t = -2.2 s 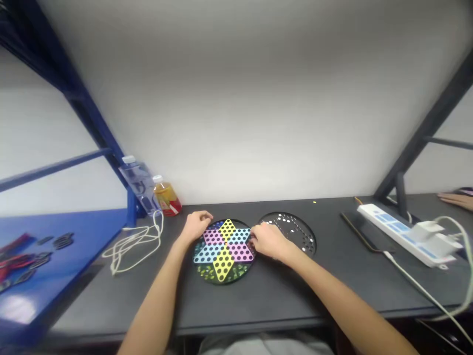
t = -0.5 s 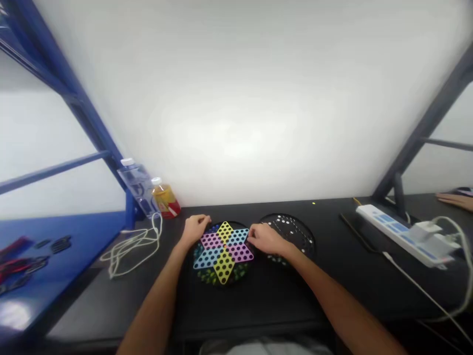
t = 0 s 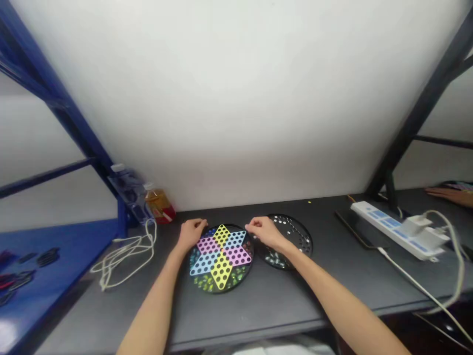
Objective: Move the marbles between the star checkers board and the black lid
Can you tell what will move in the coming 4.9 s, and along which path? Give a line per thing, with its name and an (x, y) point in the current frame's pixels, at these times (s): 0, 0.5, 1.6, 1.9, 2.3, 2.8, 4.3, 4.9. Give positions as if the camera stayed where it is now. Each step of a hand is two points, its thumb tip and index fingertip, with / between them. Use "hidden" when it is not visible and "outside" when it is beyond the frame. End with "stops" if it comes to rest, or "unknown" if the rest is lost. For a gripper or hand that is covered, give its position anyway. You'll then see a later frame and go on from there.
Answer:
left hand: (206, 220)/(208, 226) (206, 220)/(208, 226) (207, 220)/(209, 225) (207, 220)/(209, 226) (207, 221)/(209, 226) (207, 221)/(209, 226) (207, 221)/(208, 226) (220, 228)/(222, 227)
right hand: (247, 227)/(251, 232) (249, 235)/(249, 234) (254, 222)/(255, 230) (250, 238)/(255, 246) (253, 240)/(256, 248) (246, 247)/(250, 245) stops

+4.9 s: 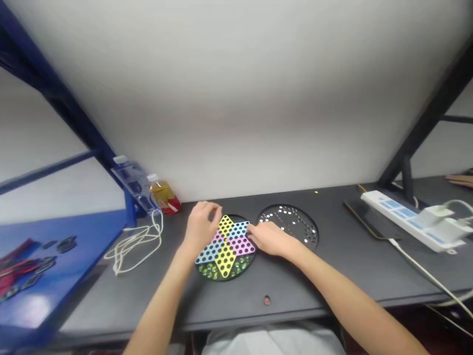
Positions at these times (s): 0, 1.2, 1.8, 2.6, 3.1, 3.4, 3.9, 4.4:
handful of red marbles: hidden hidden (273, 230) (284, 250) stops
left hand: (221, 218)/(223, 217) (271, 237)/(287, 219) (261, 238)/(267, 239) (272, 241)/(278, 239) (263, 235)/(273, 237) (261, 233)/(272, 235) (255, 225)/(265, 227) (215, 209)/(218, 209)
right hand: (249, 235)/(251, 233) (275, 211)/(280, 219) (271, 221)/(267, 227) (299, 245)/(290, 243) (295, 242)/(288, 241) (282, 230)/(276, 232) (271, 230)/(267, 234) (268, 226)/(267, 230)

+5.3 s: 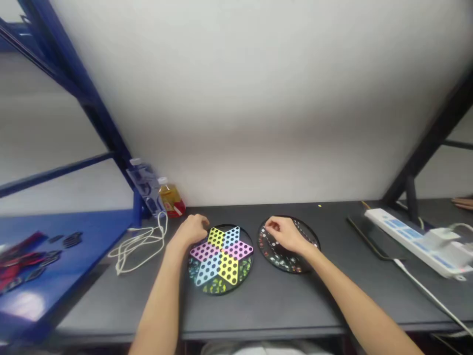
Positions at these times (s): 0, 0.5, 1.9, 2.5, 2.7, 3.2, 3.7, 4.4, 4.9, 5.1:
handful of green marbles: (245, 268) (245, 268) hidden hidden hidden hidden hidden hidden hidden (270, 219)
left hand: (202, 230)/(210, 225) (231, 226)/(233, 225) (216, 216)/(215, 222) stops
right hand: (269, 228)/(267, 231) (253, 251)/(252, 251) (246, 239)/(248, 238) (250, 240)/(248, 240) (251, 241)/(249, 243) (250, 218)/(256, 228) (246, 240)/(248, 239) (250, 237)/(254, 243) (249, 236)/(249, 236) (262, 211)/(258, 216)

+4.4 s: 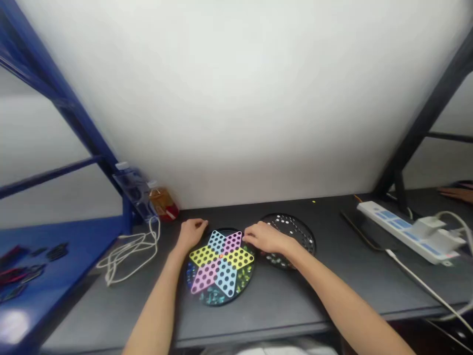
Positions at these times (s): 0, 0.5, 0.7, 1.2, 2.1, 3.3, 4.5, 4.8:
handful of green marbles: hidden hidden (263, 219) (269, 225) (277, 234) (281, 257) stops
left hand: (208, 222)/(208, 227) (208, 222)/(209, 226) (208, 222)/(209, 226) (208, 222)/(209, 226) (208, 221)/(209, 227) (215, 224)/(215, 226) (221, 227)/(227, 215) (228, 235)/(229, 225)
right hand: (245, 238)/(250, 244) (244, 237)/(244, 237) (256, 210)/(252, 216) (251, 252)/(249, 253) (273, 239)/(274, 238) (276, 231)/(278, 239) (275, 231)/(276, 238) (260, 233)/(261, 237)

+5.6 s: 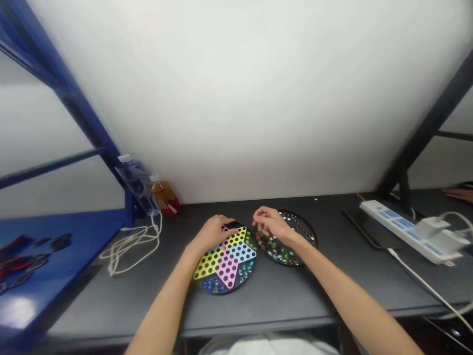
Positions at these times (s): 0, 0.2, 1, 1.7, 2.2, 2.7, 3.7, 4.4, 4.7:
handful of yellow marbles: (251, 240) (251, 240) (264, 226) (265, 225) (266, 225) (270, 222) (276, 219) hidden hidden
right hand: (255, 219)/(256, 220) (257, 219)/(253, 221) (258, 214)/(259, 224) (251, 237)/(251, 235) (258, 216)/(260, 224) (251, 231)/(253, 236) (270, 203)/(268, 211) (251, 235)/(252, 236) (256, 219)/(265, 231)

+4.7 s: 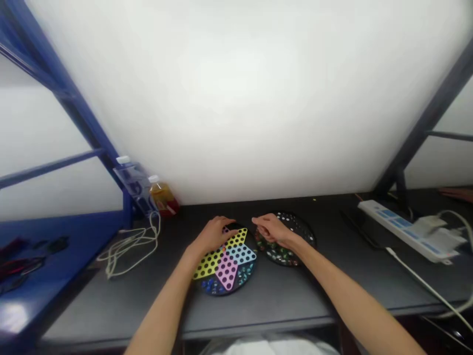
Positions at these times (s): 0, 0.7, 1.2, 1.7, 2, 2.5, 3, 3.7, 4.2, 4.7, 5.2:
right hand: (254, 218)/(264, 231) (257, 229)/(257, 230) (272, 215)/(279, 225) (267, 223)/(275, 231) (268, 220)/(274, 230) (264, 216)/(264, 230) (282, 222)/(285, 231) (276, 228)/(276, 234) (276, 221)/(278, 227) (253, 249)/(254, 249) (244, 251)/(248, 250)

